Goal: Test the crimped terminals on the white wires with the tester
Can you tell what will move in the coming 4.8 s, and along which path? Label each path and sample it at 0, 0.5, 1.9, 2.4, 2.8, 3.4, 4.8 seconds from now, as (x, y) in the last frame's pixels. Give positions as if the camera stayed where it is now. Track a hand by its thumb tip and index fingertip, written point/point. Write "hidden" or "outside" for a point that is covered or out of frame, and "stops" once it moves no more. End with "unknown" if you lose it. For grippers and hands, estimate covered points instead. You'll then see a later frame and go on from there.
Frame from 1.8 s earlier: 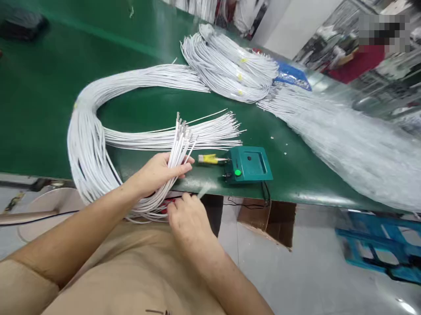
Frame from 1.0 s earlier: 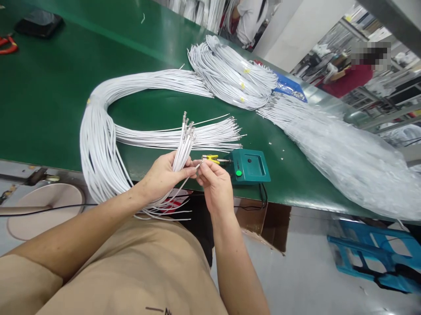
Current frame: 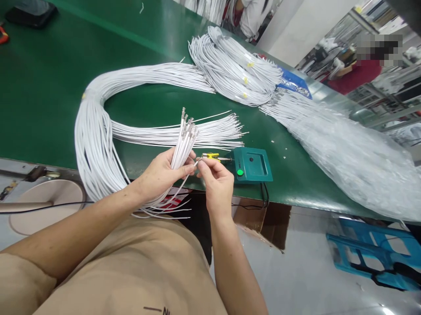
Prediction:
bundle of white wires with crimped terminals: (182, 151) (190, 148) (184, 147) (185, 155) (183, 155) (182, 154) (192, 149)
left hand: (198, 166)/(196, 159) (203, 162)/(203, 151) (198, 161)/(198, 150) (197, 167)/(198, 162) (200, 170)/(195, 166) (198, 171)/(191, 169) (204, 162)/(205, 151)
right hand: (201, 162)/(197, 161) (218, 156)/(216, 149) (177, 190)/(178, 195) (196, 174)/(193, 184) (202, 158)/(200, 160) (205, 152)/(197, 162) (221, 161)/(219, 161)

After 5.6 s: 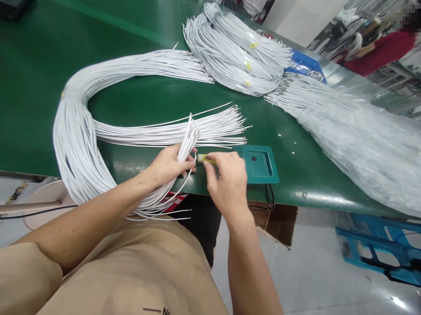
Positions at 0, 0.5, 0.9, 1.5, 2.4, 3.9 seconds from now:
bundle of white wires with crimped terminals: (186, 148) (175, 150) (173, 155) (169, 156) (179, 180) (175, 170)
left hand: (196, 164)/(197, 153) (191, 165)/(190, 151) (189, 170)/(188, 161) (185, 171)/(182, 163) (189, 207)/(187, 199) (192, 189)/(181, 189)
right hand: (208, 162)/(204, 160) (166, 202)/(165, 202) (188, 168)/(189, 175) (196, 209)/(191, 211) (196, 214)/(195, 216) (205, 167)/(198, 179)

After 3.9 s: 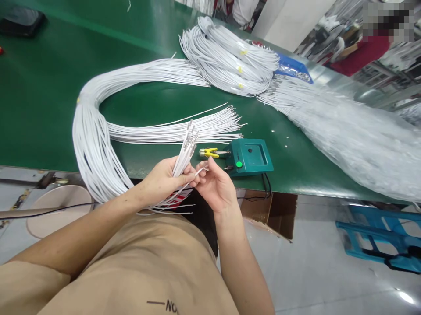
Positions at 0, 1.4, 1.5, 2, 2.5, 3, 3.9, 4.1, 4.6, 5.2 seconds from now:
bundle of white wires with crimped terminals: (184, 159) (188, 150) (188, 150) (189, 146) (189, 147) (188, 147) (184, 155) (183, 154) (178, 149) (177, 150)
left hand: (199, 174)/(189, 176) (201, 162)/(206, 149) (201, 161)/(206, 149) (202, 152)/(202, 145) (203, 156)/(201, 148) (200, 157)/(198, 150) (195, 168)/(195, 160) (196, 167)/(194, 162) (196, 161)/(188, 160) (194, 163)/(191, 163)
right hand: (209, 156)/(203, 167) (215, 149)/(206, 149) (206, 151)/(202, 157) (217, 151)/(215, 150) (221, 151)/(218, 154) (209, 157)/(204, 154) (204, 151)/(204, 150) (197, 148)/(199, 152) (200, 152)/(198, 158) (203, 151)/(196, 155)

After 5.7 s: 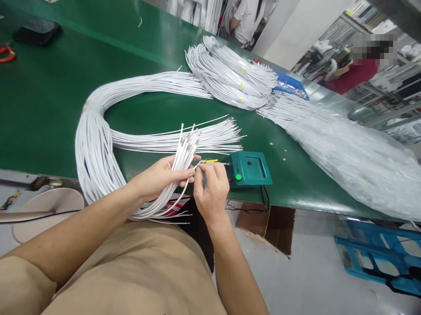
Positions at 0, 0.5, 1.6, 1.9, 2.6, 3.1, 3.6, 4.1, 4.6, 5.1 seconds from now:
left hand: (198, 172)/(200, 160) (202, 169)/(202, 158) (197, 168)/(195, 158) (196, 169)/(194, 154) (195, 175)/(191, 170) (194, 174)/(188, 170) (197, 176)/(189, 174) (198, 173)/(198, 161) (204, 172)/(206, 162) (202, 167)/(201, 159)
right hand: (200, 169)/(195, 170) (217, 164)/(215, 164) (200, 178)/(195, 176) (173, 199)/(173, 202) (196, 164)/(196, 168) (199, 167)/(197, 169) (202, 159)/(199, 170) (200, 167)/(197, 166) (211, 167)/(209, 164) (247, 162)/(238, 150)

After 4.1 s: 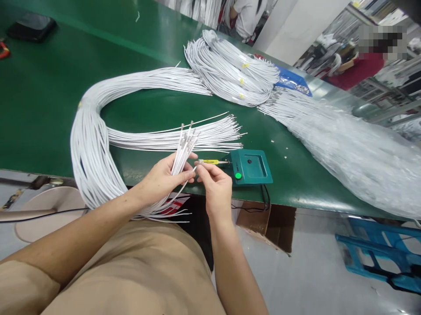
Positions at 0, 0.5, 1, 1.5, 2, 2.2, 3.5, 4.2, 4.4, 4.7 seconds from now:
bundle of white wires with crimped terminals: (182, 159) (189, 158) (189, 155) (188, 155) (188, 155) (188, 155) (178, 163) (172, 162) (174, 165) (175, 166)
left hand: (196, 172)/(196, 159) (203, 171)/(205, 160) (201, 166)/(200, 157) (200, 167)/(199, 158) (200, 166)/(199, 158) (199, 166)/(198, 157) (190, 175)/(191, 168) (191, 175)/(182, 172) (192, 178)/(183, 176) (192, 180)/(183, 177)
right hand: (199, 166)/(196, 164) (211, 165)/(208, 162) (248, 160)/(238, 148) (203, 160)/(198, 162) (218, 165)/(214, 165) (219, 160)/(215, 165) (184, 184)/(186, 194) (195, 170)/(190, 169) (202, 163)/(190, 166) (197, 161)/(192, 173)

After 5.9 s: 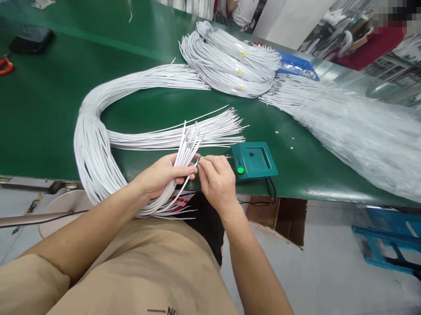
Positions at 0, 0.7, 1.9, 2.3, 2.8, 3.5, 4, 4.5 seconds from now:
bundle of white wires with crimped terminals: (184, 157) (186, 153) (175, 160) (170, 171) (163, 170) (164, 166) (165, 166) (177, 163)
left hand: (198, 169)/(201, 158) (202, 163)/(199, 154) (190, 168)/(190, 165) (188, 182)/(186, 177) (185, 183)/(177, 179) (189, 180)/(176, 177) (190, 180)/(178, 176) (192, 177)/(196, 163)
right hand: (202, 167)/(197, 165) (221, 158)/(217, 160) (166, 219)/(171, 218) (190, 164)/(191, 170) (187, 170)/(185, 171) (201, 160)/(186, 163) (197, 167)/(189, 168) (197, 171)/(191, 174)

